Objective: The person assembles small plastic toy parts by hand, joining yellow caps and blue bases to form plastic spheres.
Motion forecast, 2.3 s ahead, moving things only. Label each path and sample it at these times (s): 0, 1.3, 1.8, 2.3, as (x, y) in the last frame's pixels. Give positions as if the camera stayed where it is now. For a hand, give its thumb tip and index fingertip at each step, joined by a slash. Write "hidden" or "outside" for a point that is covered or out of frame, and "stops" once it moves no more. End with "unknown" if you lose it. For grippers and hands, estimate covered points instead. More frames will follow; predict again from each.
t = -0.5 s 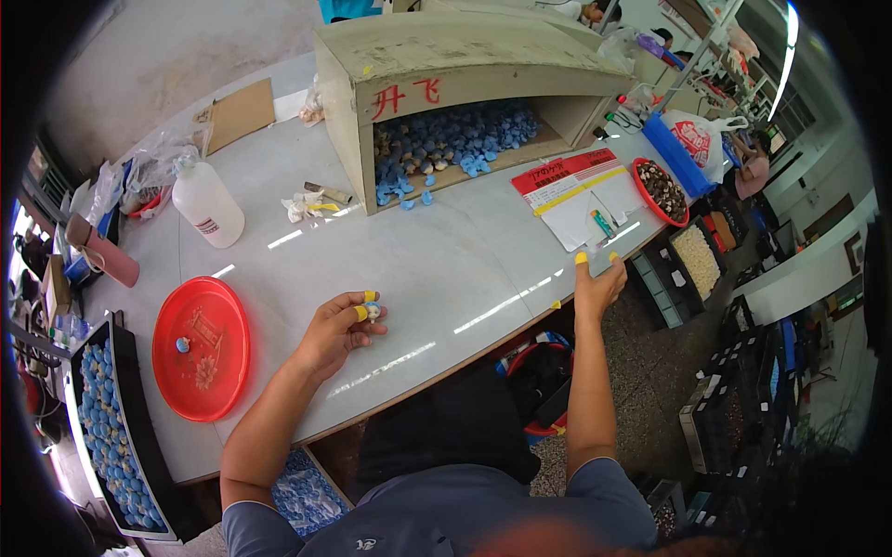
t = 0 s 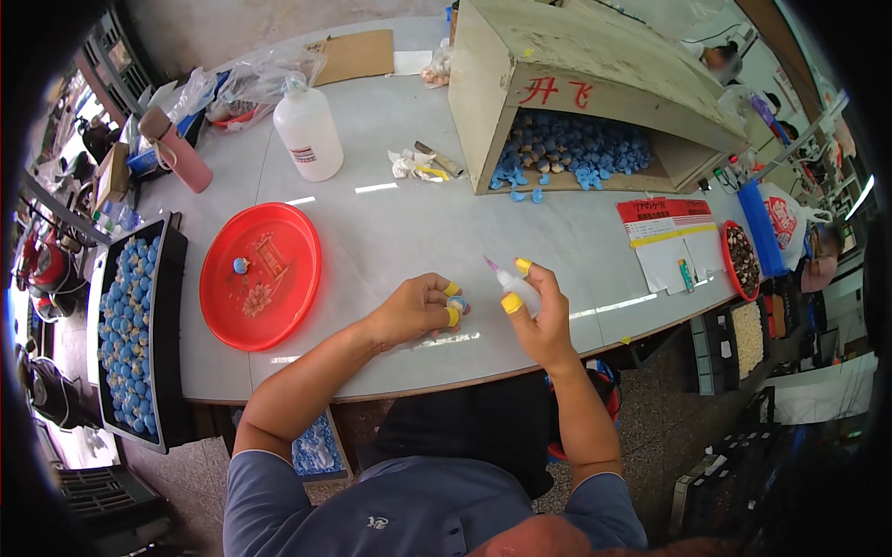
small white glue squeeze bottle: (517, 290) (494, 337) stops
right hand: (507, 292)/(522, 270) (479, 330)/(490, 316) stops

